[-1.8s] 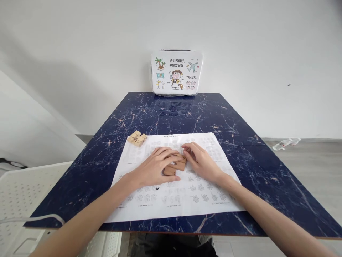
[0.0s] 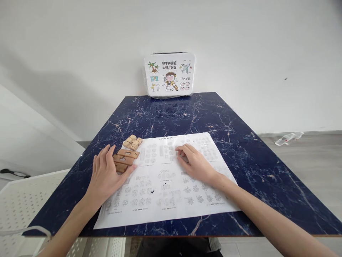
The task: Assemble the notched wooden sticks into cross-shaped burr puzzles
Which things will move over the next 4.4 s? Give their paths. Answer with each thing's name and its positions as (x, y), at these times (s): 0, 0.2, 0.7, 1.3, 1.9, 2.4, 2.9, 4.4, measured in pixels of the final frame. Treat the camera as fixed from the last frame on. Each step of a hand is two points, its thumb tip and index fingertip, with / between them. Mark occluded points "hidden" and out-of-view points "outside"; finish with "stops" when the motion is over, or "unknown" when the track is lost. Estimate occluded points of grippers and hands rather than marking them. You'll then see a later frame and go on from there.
flat wooden slat with side notch: (119, 167) (118, 168) (107, 168) stops
short pale notched wooden stick: (129, 141) (129, 141) (129, 141) (129, 141) (129, 141) (129, 141) (131, 140) (160, 170)
short pale notched wooden stick marked 2: (133, 143) (133, 143) (133, 143) (133, 143) (133, 143) (133, 143) (134, 142) (161, 170)
short pale notched wooden stick marked 3: (136, 144) (136, 144) (136, 144) (136, 144) (136, 144) (136, 144) (138, 144) (175, 166)
left hand: (134, 165)/(116, 145) (130, 167)/(110, 151) (129, 167)/(112, 151) (129, 165)/(114, 151) (129, 165)/(113, 151) (141, 148)/(129, 134) (142, 143)/(132, 134) (166, 184)/(165, 163)
right hand: (181, 157)/(175, 154) (181, 157)/(175, 154) (181, 158)/(175, 154) (181, 158)/(175, 154) (181, 158)/(176, 154) (181, 158)/(175, 155) (181, 157)/(176, 154) (174, 177)/(170, 158)

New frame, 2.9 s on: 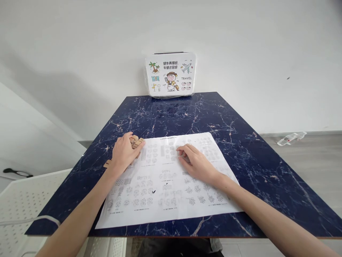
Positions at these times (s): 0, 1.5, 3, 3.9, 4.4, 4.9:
short pale notched wooden stick: (133, 140) (160, 170) (160, 168) (161, 162) (158, 153) (165, 161)
short pale notched wooden stick marked 2: (136, 142) (161, 170) (158, 171) stops
short pale notched wooden stick marked 3: (139, 143) (175, 166) (174, 166) (183, 155) (183, 148) (174, 160)
left hand: (143, 142)/(133, 134) (167, 184)/(167, 162) (167, 184)/(165, 159) (165, 172)/(165, 154) (164, 165)/(161, 144) (172, 176)/(169, 152)
right hand: (182, 157)/(177, 154) (175, 177)/(172, 158) (174, 178)/(171, 160) (185, 151)/(182, 151) (186, 145)/(185, 154) (176, 163)/(175, 161)

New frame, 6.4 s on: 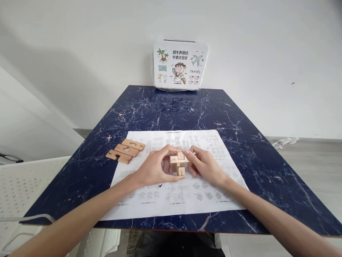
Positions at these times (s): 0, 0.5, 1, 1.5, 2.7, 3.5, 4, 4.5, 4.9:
flat wooden slat with cross-shaped slot: (126, 150) (126, 150) (126, 150) (126, 150) (126, 150) (126, 150) (126, 150) (126, 150) (135, 152)
flat wooden slat with side notch: (119, 156) (119, 156) (119, 156) (119, 156) (119, 156) (119, 156) (119, 156) (119, 156) (125, 163)
short pale notched wooden stick: (181, 163) (172, 147) (171, 145) (177, 158) (180, 163) (212, 134) (211, 129) stops
short pale notched wooden stick marked 2: hidden (177, 164) (183, 157) (185, 161) (179, 164) (213, 134) (212, 128) stops
short pale notched wooden stick marked 3: (179, 159) (171, 144) (170, 142) (177, 154) (177, 162) (213, 135) (211, 130) stops
left hand: (184, 179)/(182, 155) (179, 159)/(172, 142) (178, 158)/(171, 138) (181, 173)/(179, 148) (184, 178)/(185, 152) (178, 157)/(176, 144) (171, 153)/(171, 143) (136, 133)/(131, 127) (135, 143)/(136, 130)
right hand: (184, 151)/(191, 162) (177, 171)/(177, 148) (181, 168)/(179, 153) (185, 166)/(179, 160) (186, 159)/(194, 172) (204, 134)/(201, 138) (190, 146)/(197, 154) (190, 148)/(195, 155) (188, 148)/(193, 154)

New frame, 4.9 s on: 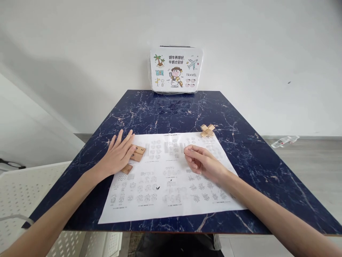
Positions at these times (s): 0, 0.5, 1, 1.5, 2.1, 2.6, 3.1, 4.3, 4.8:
flat wooden slat with long slot: (136, 149) (175, 151) (177, 152) (181, 150) (178, 152) (178, 152) (180, 147) (177, 145) (177, 145)
flat wooden slat with cross-shaped slot: (133, 156) (172, 158) (174, 159) (172, 163) (171, 157) (172, 159) stops
flat wooden slat with side notch: (123, 167) (163, 169) (166, 168) (165, 170) (165, 170) (165, 170) (170, 171) (164, 143) (185, 158)
left hand: (134, 147)/(135, 134) (174, 149)/(174, 136) (166, 150)/(167, 150) (167, 152)/(165, 156) (169, 150)/(162, 155) (169, 158)/(166, 162) (168, 154)/(163, 164) (154, 135)/(157, 144) (177, 154)/(180, 155)
right hand: (184, 151)/(189, 157) (186, 147)/(189, 154) (184, 156)/(182, 153) (186, 153)/(188, 153) (185, 153)/(184, 152) (185, 153)/(185, 152) (188, 150)/(188, 150) (182, 156)/(176, 143) (190, 159)/(182, 141)

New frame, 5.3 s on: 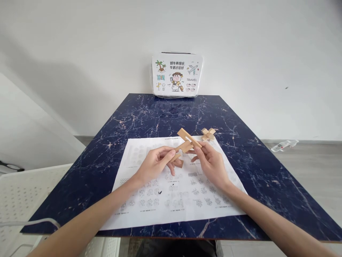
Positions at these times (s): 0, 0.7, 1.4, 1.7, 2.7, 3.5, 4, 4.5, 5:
flat wooden slat with long slot: (190, 139) (188, 142) (187, 143) (186, 144) (185, 145) (184, 146) (184, 146) (178, 150) (181, 151)
left hand: (178, 152)/(181, 154) (174, 150)/(177, 153) (175, 151)/(178, 155) (174, 150)/(177, 153) (175, 151)/(177, 155) (176, 152)/(178, 157) (175, 152)/(176, 158) (178, 151)/(178, 157) (181, 154)/(181, 161)
right hand: (195, 147)/(191, 143) (192, 153)/(190, 147) (193, 154)/(190, 149) (191, 155)/(189, 149) (190, 156)/(187, 150) (192, 157)/(188, 153) (192, 157)/(186, 154) (187, 159)/(183, 156) (189, 156)/(188, 156)

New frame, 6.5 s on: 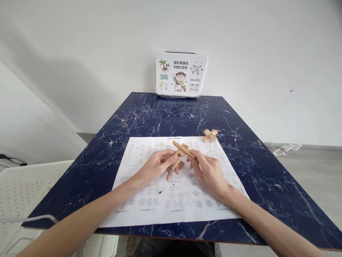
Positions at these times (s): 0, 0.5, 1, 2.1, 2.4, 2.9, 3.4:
flat wooden slat with long slot: (184, 150) (182, 153) (182, 154) (184, 154) (179, 148) (169, 139) (164, 135)
flat wooden slat with cross-shaped slot: (178, 163) (178, 163) hidden hidden hidden (179, 161) (188, 143)
flat wooden slat with side notch: (180, 156) (180, 156) (183, 156) (183, 157) (178, 151) (170, 143) (164, 138)
left hand: (180, 156)/(184, 160) (180, 156)/(181, 168) (183, 158)/(185, 169) (185, 160)/(186, 169) (179, 153)/(180, 164) (170, 144)/(174, 150) (165, 139)/(168, 147)
right hand: (192, 159)/(187, 156) (191, 161)/(186, 158) (188, 160)/(188, 163) (189, 158)/(190, 162) (184, 160)/(188, 159) (180, 165)/(179, 160) (192, 149)/(194, 148)

